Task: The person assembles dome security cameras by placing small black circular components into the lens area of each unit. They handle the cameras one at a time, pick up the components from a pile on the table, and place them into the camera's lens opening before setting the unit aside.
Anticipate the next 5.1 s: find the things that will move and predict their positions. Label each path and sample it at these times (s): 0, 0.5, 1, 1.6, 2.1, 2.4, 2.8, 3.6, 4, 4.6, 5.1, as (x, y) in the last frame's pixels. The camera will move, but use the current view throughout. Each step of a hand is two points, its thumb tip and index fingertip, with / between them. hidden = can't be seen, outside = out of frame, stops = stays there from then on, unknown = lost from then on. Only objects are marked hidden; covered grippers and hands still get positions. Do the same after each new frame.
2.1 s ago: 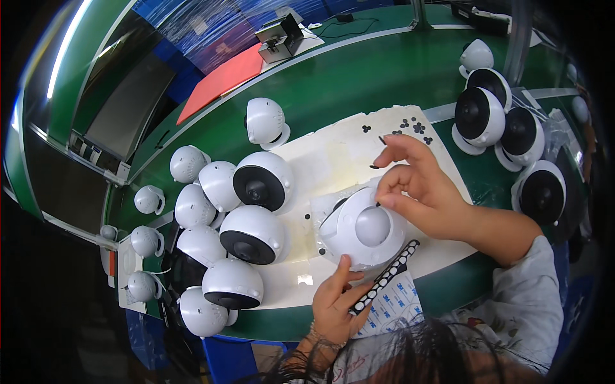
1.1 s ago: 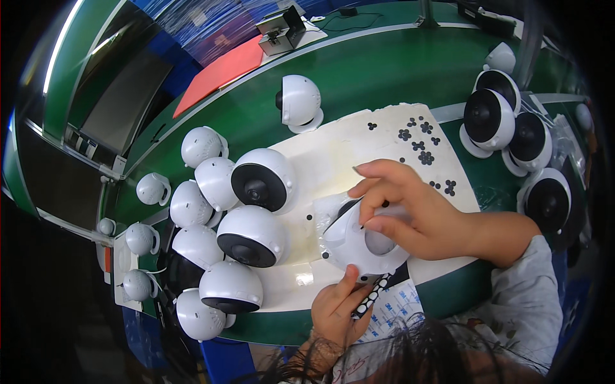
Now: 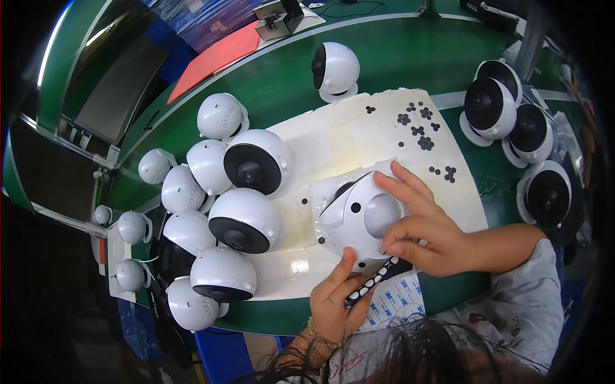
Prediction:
white dome camera: (368, 218) (367, 216) (371, 215) (372, 215) (367, 31) (355, 52) (470, 49) stops
white dome camera: (335, 70) (335, 70) (335, 70) (335, 70) (335, 70) (335, 70) (425, 46) (362, 219) stops
white dome camera: (222, 117) (222, 117) (222, 117) (222, 117) (222, 117) (222, 117) (222, 117) (222, 117) (325, 62) (305, 126) (305, 126)
left hand: (371, 286)/(365, 275) (369, 285)/(365, 273) (368, 286)/(360, 275) (366, 286)/(360, 276) (368, 291)/(363, 281) (365, 295)/(361, 280) (371, 295)/(376, 273) (363, 305)/(375, 284) (364, 305)/(375, 281) (354, 292)/(350, 278) (355, 288)/(346, 280)
right hand: (393, 252)/(389, 247) (407, 265)/(398, 252) (417, 226)/(416, 219) (416, 228)/(412, 205) (368, 100)/(362, 89) (360, 105)/(364, 96) (413, 82)/(417, 68) (344, 121)/(344, 101) (322, 80)/(326, 43) (354, 128)/(347, 97) (411, 269)/(406, 251)

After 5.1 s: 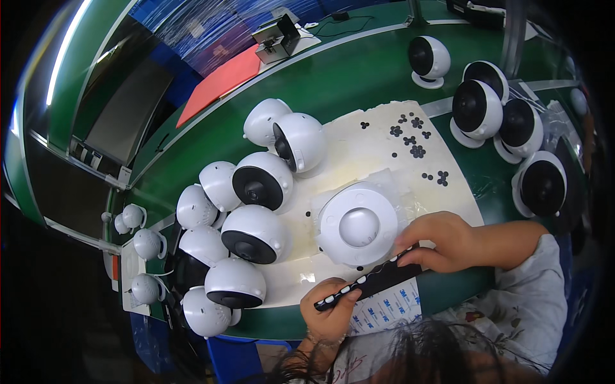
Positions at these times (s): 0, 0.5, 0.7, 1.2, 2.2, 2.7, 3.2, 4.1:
black adhesive pad sheet: (373, 278) (362, 285) (370, 277) (372, 285) (386, 277) (383, 278) (381, 282) (378, 282)
left hand: (355, 290)/(347, 283) (360, 289)/(349, 287) (360, 290)/(351, 285) (361, 295)/(358, 280) (368, 295)/(368, 282) (368, 290)/(367, 279) stops
right hand: (404, 268)/(396, 251) (407, 268)/(392, 267) (415, 280)/(400, 283) (396, 250)/(387, 243) (381, 196)/(370, 162) (375, 212)/(348, 191) (355, 228)/(331, 213) (383, 256)/(383, 251)

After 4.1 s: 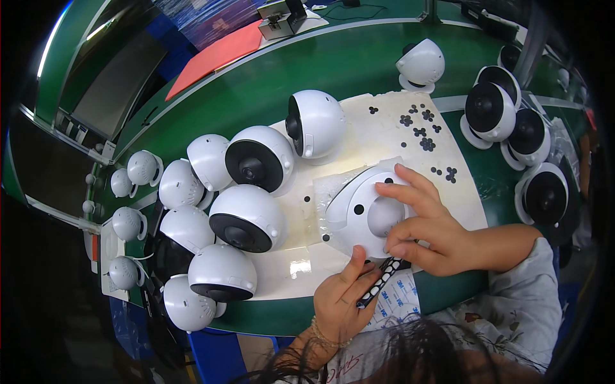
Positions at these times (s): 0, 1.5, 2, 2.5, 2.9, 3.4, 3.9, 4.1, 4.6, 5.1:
black adhesive pad sheet: (383, 278) (389, 267) (383, 262) (374, 259) (368, 256) (374, 280) (387, 266) (387, 268) (387, 267) (385, 263)
white dome camera: (372, 214) (376, 215) (371, 213) (362, 211) (358, 205) (376, 216) (374, 215) (372, 216) (370, 216) (365, 213)
white dome camera: (421, 65) (440, 58) (439, 56) (508, 174) (519, 180) (512, 179) stops
left hand: (372, 287)/(376, 271) (369, 282)/(366, 271) (366, 277)/(364, 265) (358, 274)/(353, 264) (352, 267)/(334, 244) (371, 280)/(364, 268) (372, 283)/(366, 272) (373, 282)/(366, 271) (373, 282)/(366, 270) (371, 278)/(363, 267)
right hand: (397, 251)/(396, 246) (432, 48)/(437, 32) (439, 70)/(439, 35) (523, 178)/(526, 132) (514, 192)/(511, 180) (405, 276)/(394, 262) (423, 228)/(418, 220) (420, 229)/(415, 221) (419, 230)/(414, 222) (424, 229)/(420, 202)

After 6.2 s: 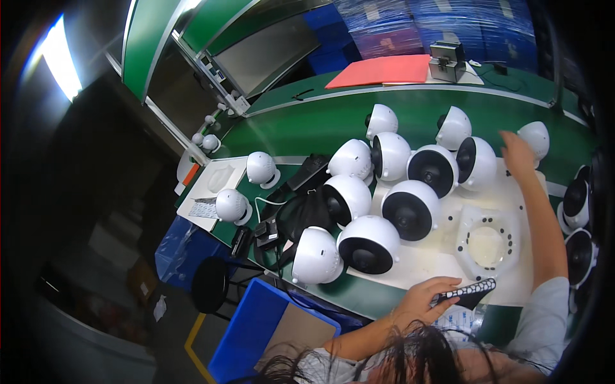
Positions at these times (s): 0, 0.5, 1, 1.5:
white dome camera: (454, 127) (475, 123) (546, 116) (510, 244)
right hand: (511, 153)/(509, 140) (474, 132)/(462, 115) (526, 146)/(552, 113) (493, 276)/(502, 209)

